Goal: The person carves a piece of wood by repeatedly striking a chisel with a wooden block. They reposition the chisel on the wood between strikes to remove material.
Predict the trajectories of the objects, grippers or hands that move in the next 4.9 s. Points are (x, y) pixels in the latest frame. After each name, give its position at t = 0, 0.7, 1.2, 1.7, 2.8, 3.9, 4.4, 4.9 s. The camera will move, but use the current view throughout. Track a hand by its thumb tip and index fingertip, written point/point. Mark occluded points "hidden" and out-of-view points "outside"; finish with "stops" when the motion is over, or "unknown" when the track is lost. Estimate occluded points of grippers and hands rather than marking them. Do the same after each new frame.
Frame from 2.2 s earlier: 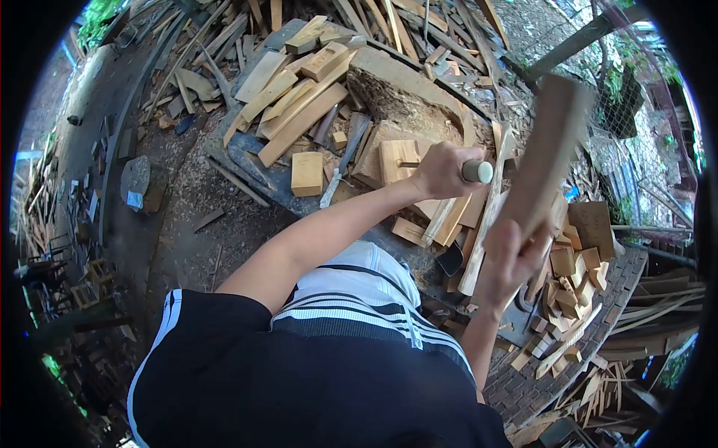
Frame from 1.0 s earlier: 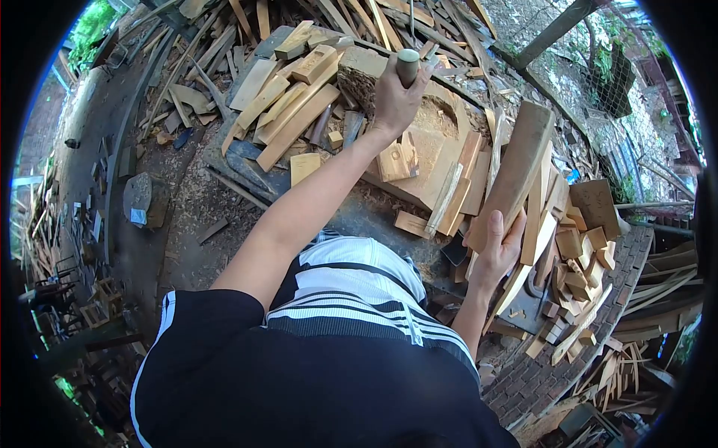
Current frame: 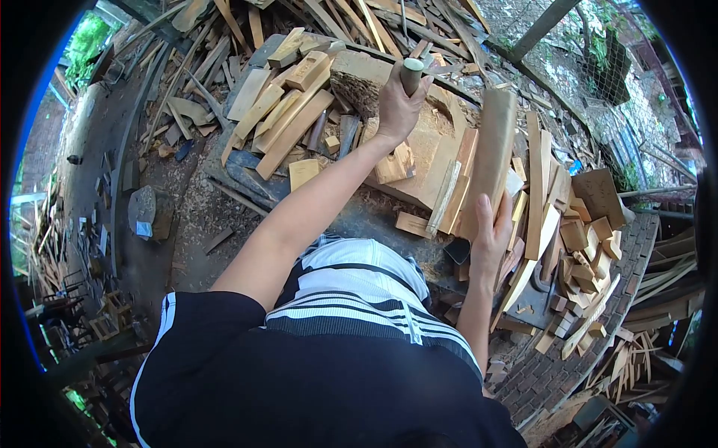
chisel with round wooden handle: (403, 105) (406, 119) (387, 115) (428, 147) (434, 153) (432, 143) (431, 148) (425, 145)
long wooden striking block: (489, 165) (432, 74) (464, 101) (499, 162) (499, 161) (540, 148) (552, 132) (482, 138)
left hand: (432, 79)/(415, 75) (435, 99)/(421, 89) (406, 89)/(395, 83) (478, 145)/(458, 140) (477, 154)/(461, 148) (467, 141)/(458, 132) (465, 146)/(459, 141) (459, 140)/(456, 135)
right hand: (485, 194)/(495, 178) (453, 110)/(476, 81) (464, 146)/(476, 120) (501, 194)/(501, 181) (502, 189)/(504, 176) (535, 185)/(538, 166) (513, 181)/(531, 158) (476, 182)/(494, 159)

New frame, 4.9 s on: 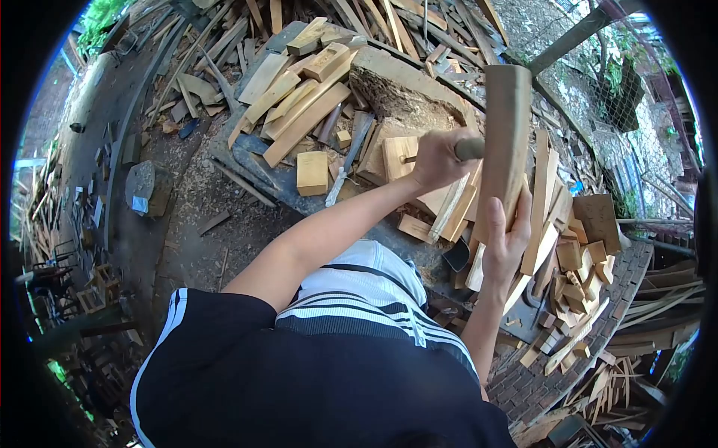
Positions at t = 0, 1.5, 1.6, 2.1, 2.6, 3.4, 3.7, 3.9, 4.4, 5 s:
chisel with round wooden handle: (444, 153) (419, 94) (420, 94) (434, 100) (437, 104) (383, 86) (412, 90) (431, 105) (471, 169) (464, 148)
long wooden striking block: (504, 155) (509, 187) (509, 187) (555, 108) (480, 69) (491, 161) (492, 175) (492, 179) (510, 190) (504, 186)
left hand: (479, 153)/(476, 148) (445, 59)/(430, 73) (447, 61)/(432, 73) (464, 79)/(451, 76) (468, 88)/(455, 75) (381, 44)/(374, 52) (422, 61)/(411, 60) (462, 85)/(446, 83) (501, 195)/(497, 179) (503, 168)/(492, 155)
right hand: (494, 197)/(512, 176) (502, 216)/(512, 202) (502, 215)/(511, 201) (537, 127)/(550, 104) (484, 99)/(502, 79) (491, 188)/(491, 176) (493, 200)/(490, 190) (493, 203)/(490, 195) (509, 214)/(503, 207) (504, 205)/(502, 201)

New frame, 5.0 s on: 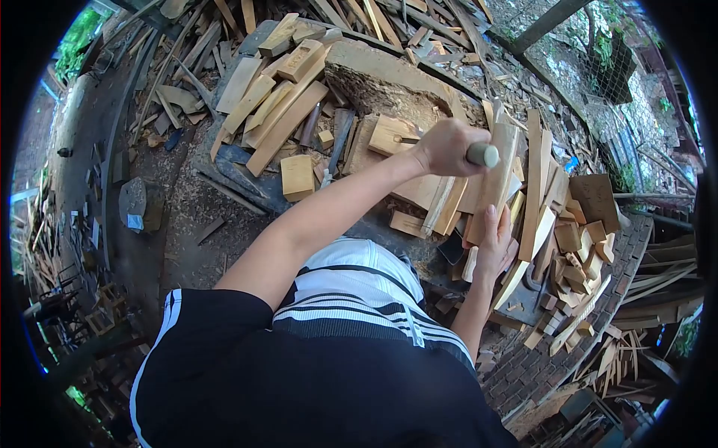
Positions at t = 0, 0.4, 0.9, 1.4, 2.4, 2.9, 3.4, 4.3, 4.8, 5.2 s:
chisel with round wooden handle: (449, 148) (424, 104) (433, 112) (437, 116) (438, 127) (442, 158) (435, 150) (402, 104) (410, 99) (415, 100)
long wooden striking block: (494, 184) (497, 178) (494, 182) (491, 181) (491, 175) (571, 191) (487, 149) (503, 156) (506, 177) (504, 178)
left hand: (491, 166)/(480, 153) (471, 98)/(453, 106) (481, 107)/(465, 112) (485, 112)/(461, 118) (487, 131)/(462, 130) (483, 190)/(462, 168) (481, 179)/(471, 157) (433, 75)/(421, 95) (442, 65)/(425, 85) (451, 73)/(433, 84)
right hand: (494, 205)/(493, 198) (496, 201)/(495, 192) (494, 204)/(491, 196) (490, 203)/(490, 194) (488, 199)/(486, 191) (540, 228)/(551, 205) (485, 207)/(502, 182) (491, 198)/(501, 179) (497, 212)/(498, 198) (495, 211)/(500, 196)

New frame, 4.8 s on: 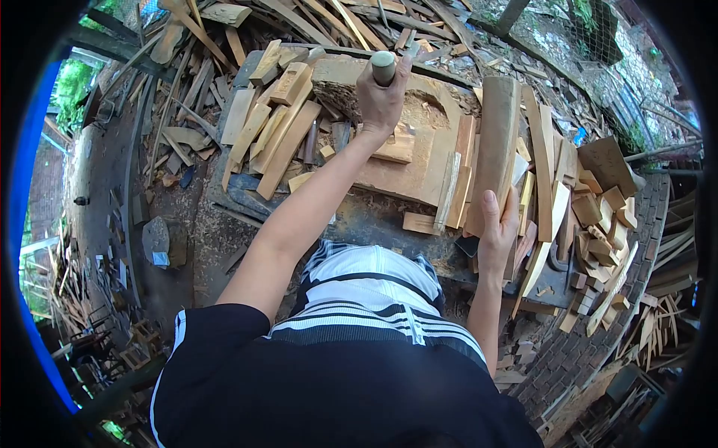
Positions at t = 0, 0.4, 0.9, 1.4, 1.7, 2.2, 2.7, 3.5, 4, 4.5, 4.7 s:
chisel with round wooden handle: (386, 99) (392, 99) (388, 95) (394, 96) (400, 97) (398, 100) (394, 104) (350, 145) (341, 112) (344, 102) (346, 102)
long wooden striking block: (495, 155) (493, 156) (486, 138) (485, 149) (485, 132) (436, 34) (416, 59) (466, 176) (451, 180) stops
left hand: (407, 59)/(398, 82) (419, 65)/(407, 80) (411, 62)/(402, 76) (420, 61)/(408, 81) (429, 63)/(416, 83) (424, 73)/(417, 73) (415, 79)/(411, 74) (382, 160)/(395, 117) (378, 112)/(382, 86) (341, 55)/(335, 67) (344, 56)/(338, 71)
right hand: (491, 191)/(493, 177) (489, 190)/(495, 175) (484, 177)/(489, 163) (482, 185)/(484, 173) (487, 168)/(487, 154) (454, 71)/(470, 60) (433, 93)/(454, 88) (468, 192)/(460, 197) (453, 198)/(448, 202) stops

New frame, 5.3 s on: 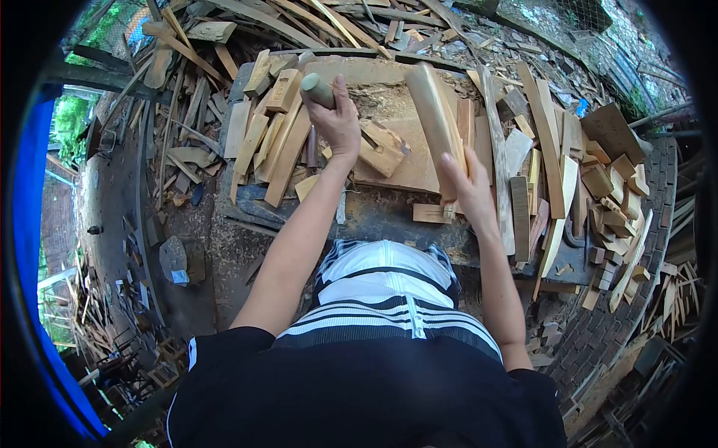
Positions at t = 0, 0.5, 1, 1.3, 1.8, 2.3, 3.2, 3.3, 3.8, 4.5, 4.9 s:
chisel with round wooden handle: (340, 116) (352, 127) (349, 135) (319, 126) (345, 107) (358, 102) (360, 99) (358, 99) (364, 101) (369, 100) (374, 107)
long wooden striking block: (438, 129) (315, 60) (331, 104) (424, 111) (458, 145) (455, 147) (414, 39) (413, 58) (439, 86) (435, 90) (376, 56)
left hand: (339, 78)/(324, 83) (365, 100)/(335, 88) (362, 105)/(336, 95) (304, 93)/(302, 101) (347, 66)/(342, 78) (371, 63)/(365, 73) (376, 68)/(365, 71) (374, 66)/(365, 74) (385, 65)/(374, 73) (389, 65)/(378, 63) (399, 78)/(386, 77)
right hand: (446, 154)/(446, 156) (356, 122)/(380, 84) (366, 144)/(384, 103) (433, 150)/(439, 129) (466, 174)/(464, 167) (463, 175)/(463, 167) (436, 94)/(446, 66) (435, 110)/(445, 85) (452, 128)/(457, 113) (451, 125)/(456, 109) (409, 86)/(428, 63)

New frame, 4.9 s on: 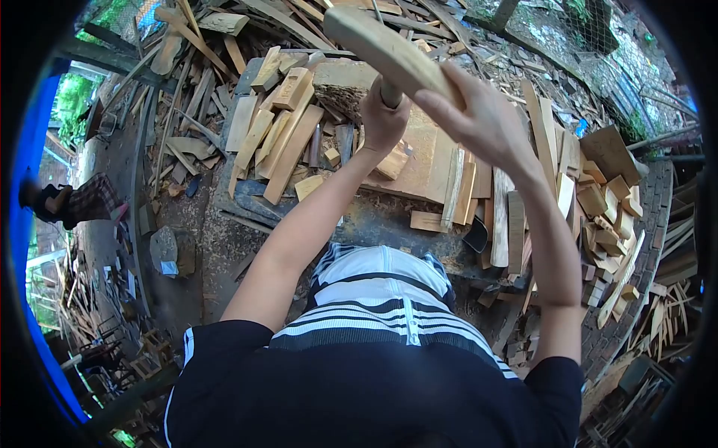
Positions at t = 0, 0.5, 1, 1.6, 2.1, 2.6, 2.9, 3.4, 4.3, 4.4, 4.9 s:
chisel with round wooden handle: (387, 112) (374, 108) (348, 102) (377, 101) (384, 112) (366, 103) (333, 107) (347, 109) (353, 118) (332, 125) (380, 102)
long wooden striking block: (398, 62) (433, 73) (452, 139) (455, 147) (407, 66) (430, 80) (435, 139) (441, 142) (410, 74) (435, 93) (465, 153)
left hand: (414, 85)/(401, 84) (387, 76)/(379, 82) (343, 62)/(338, 75) (394, 68)/(384, 82) (412, 84)/(397, 85) (378, 71)/(371, 74) (322, 65)/(323, 80) (341, 71)/(328, 77) (350, 85)/(338, 86) (313, 87)/(307, 94) (398, 65)/(387, 81)
right hand: (429, 94)/(446, 74) (440, 114)/(445, 94) (460, 167)/(458, 163) (463, 172)/(461, 170) (437, 103)/(452, 80) (442, 115)/(443, 101) (446, 163)/(443, 158) (450, 166)/(449, 160) (422, 128)/(432, 101) (445, 135)/(448, 118) (471, 179)/(468, 172)

